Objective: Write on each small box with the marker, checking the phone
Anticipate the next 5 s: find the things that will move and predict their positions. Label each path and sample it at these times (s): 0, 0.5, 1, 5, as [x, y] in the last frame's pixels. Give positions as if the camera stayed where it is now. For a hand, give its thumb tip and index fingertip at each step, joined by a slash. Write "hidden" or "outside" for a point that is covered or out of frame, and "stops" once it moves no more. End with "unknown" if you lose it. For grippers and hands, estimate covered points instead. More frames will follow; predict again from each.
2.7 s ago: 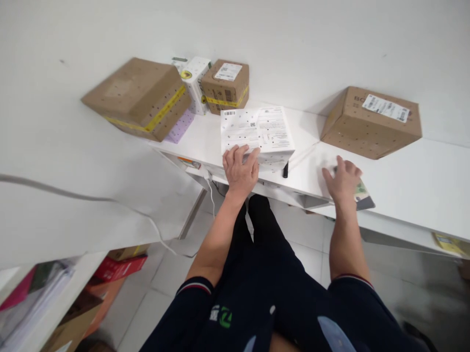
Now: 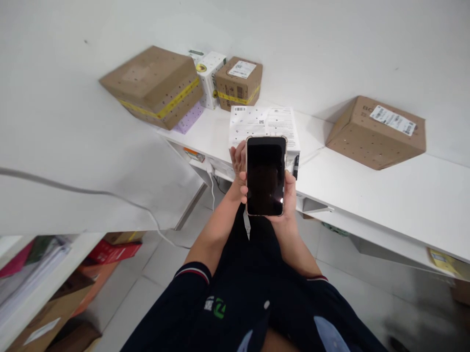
brown cardboard box with BOPP print: [377, 132] [377, 132] [377, 132] [294, 112]
right hand: [281, 168]/[251, 165] [281, 168]/[249, 166] [286, 169]/[257, 167] [315, 115]/[319, 112]

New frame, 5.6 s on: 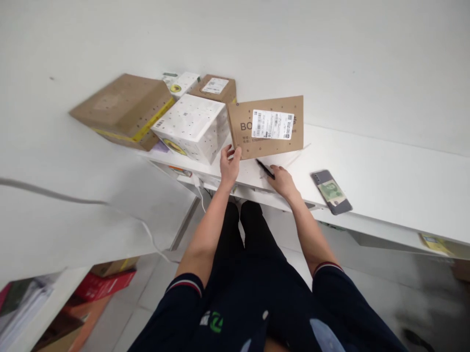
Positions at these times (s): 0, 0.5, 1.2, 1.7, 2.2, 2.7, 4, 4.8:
brown cardboard box with BOPP print: [267, 127] [267, 150] [260, 148] [260, 158] [258, 158] [263, 159] [270, 163] [266, 159]
black marker pen: [266, 169] [332, 200] [312, 148] [301, 194] [300, 194] [308, 189] [308, 196] [300, 194]
left hand: [239, 147]/[232, 145] [234, 170]/[230, 164] [217, 141]/[221, 141] [228, 186]/[221, 177] [216, 175]/[217, 170] [227, 167]/[223, 159] [230, 191]/[228, 187] [233, 187]/[217, 173]
right hand: [271, 177]/[270, 170] [322, 188]/[319, 185] [303, 146]/[299, 148] [290, 183]/[292, 181] [291, 182]/[292, 186] [304, 176]/[302, 179] [297, 189]/[304, 188] [288, 185]/[292, 181]

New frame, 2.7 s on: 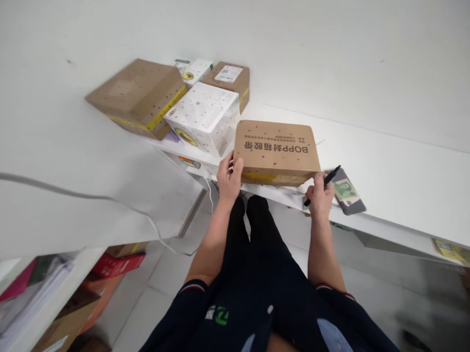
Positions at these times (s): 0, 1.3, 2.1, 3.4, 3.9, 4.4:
black marker pen: [322, 186] [321, 193] [312, 191] [400, 84] [291, 117] [281, 120]
left hand: [240, 159]/[235, 151] [242, 184]/[239, 180] [244, 179]/[228, 165] [275, 166]/[264, 155] [280, 164]/[265, 144] [280, 164]/[265, 144]
right hand: [320, 172]/[315, 176] [310, 185]/[318, 184] [300, 181]/[304, 176] [396, 116]/[329, 102] [272, 115]/[273, 120] [266, 121]/[267, 127]

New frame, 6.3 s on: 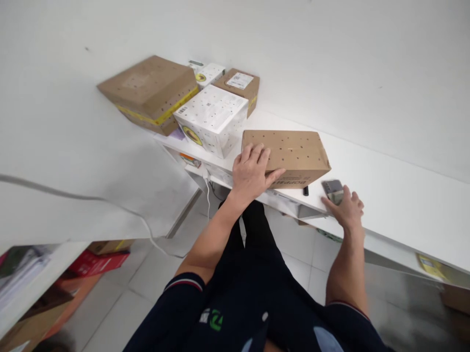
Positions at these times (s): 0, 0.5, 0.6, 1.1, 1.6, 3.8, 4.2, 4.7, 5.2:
smartphone in clear case: [336, 196] [342, 201] [349, 206] [293, 209] [262, 174] [366, 183] [346, 193] [348, 198] [348, 198]
brown cardboard box with BOPP print: [285, 157] [285, 157] [285, 157] [285, 157] [285, 157] [285, 157] [285, 157] [283, 157] [296, 129]
left hand: [284, 170]/[269, 150] [283, 170]/[268, 151] [284, 170]/[269, 150] [271, 164]/[269, 149] [273, 182]/[287, 175] [283, 171]/[268, 152] [275, 174]/[268, 152] [263, 169]/[248, 146] [280, 149]/[274, 126]
right hand: [322, 195]/[343, 185] [330, 202]/[352, 195] [343, 203]/[355, 199] [304, 195]/[270, 194] [279, 161]/[239, 157] [354, 190]/[375, 183] [334, 194]/[354, 189] [306, 174]/[326, 150] [297, 143]/[304, 119]

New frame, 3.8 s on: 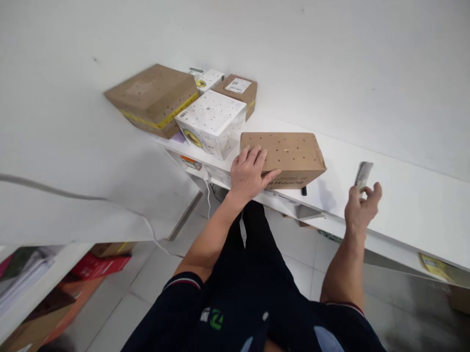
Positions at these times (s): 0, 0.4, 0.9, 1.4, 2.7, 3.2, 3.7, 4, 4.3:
white dotted box with avocado picture: [211, 123] [211, 123] [211, 123] [211, 123] [211, 123] [241, 135] [249, 149] [246, 153] [251, 153]
smartphone in clear case: [361, 182] [344, 192] [346, 197] stops
brown cardboard box with BOPP print: [283, 158] [283, 158] [278, 157] [291, 130] [342, 127] [359, 135] stops
left hand: [280, 171]/[266, 152] [272, 174]/[266, 152] [261, 170]/[246, 148] [277, 150]/[271, 128] [207, 152]/[201, 147] [193, 141]/[206, 144] [242, 179]/[236, 163] [249, 182]/[242, 167] [245, 180]/[238, 166]
right hand: [350, 189]/[372, 181] [333, 193]/[352, 188] [303, 174]/[322, 150] [294, 144]/[301, 121] [308, 118]/[312, 111] [271, 135]/[272, 129] unknown

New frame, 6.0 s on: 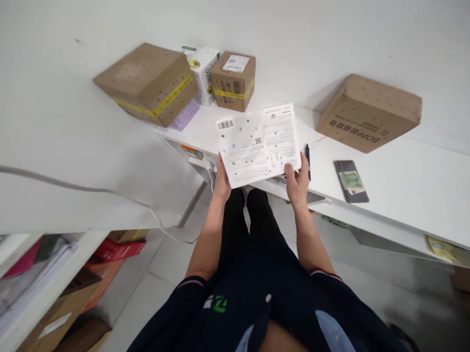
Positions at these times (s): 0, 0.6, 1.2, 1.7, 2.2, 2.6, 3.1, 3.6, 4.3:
white dotted box with avocado picture: [259, 146] [259, 145] [246, 144] [257, 140] [261, 139] [259, 140] [261, 137] [265, 134] [261, 131]
black marker pen: [308, 160] [308, 160] [308, 160] [308, 160] [308, 160] [307, 155] [303, 157] [317, 99] [287, 89]
right hand: [288, 166]/[298, 152] [284, 169]/[296, 151] [264, 182]/[262, 177] [265, 180]/[262, 183] [268, 179]/[265, 180] [302, 162]/[308, 155] [304, 156]/[299, 151] [302, 84]/[290, 93] [266, 103]/[268, 112]

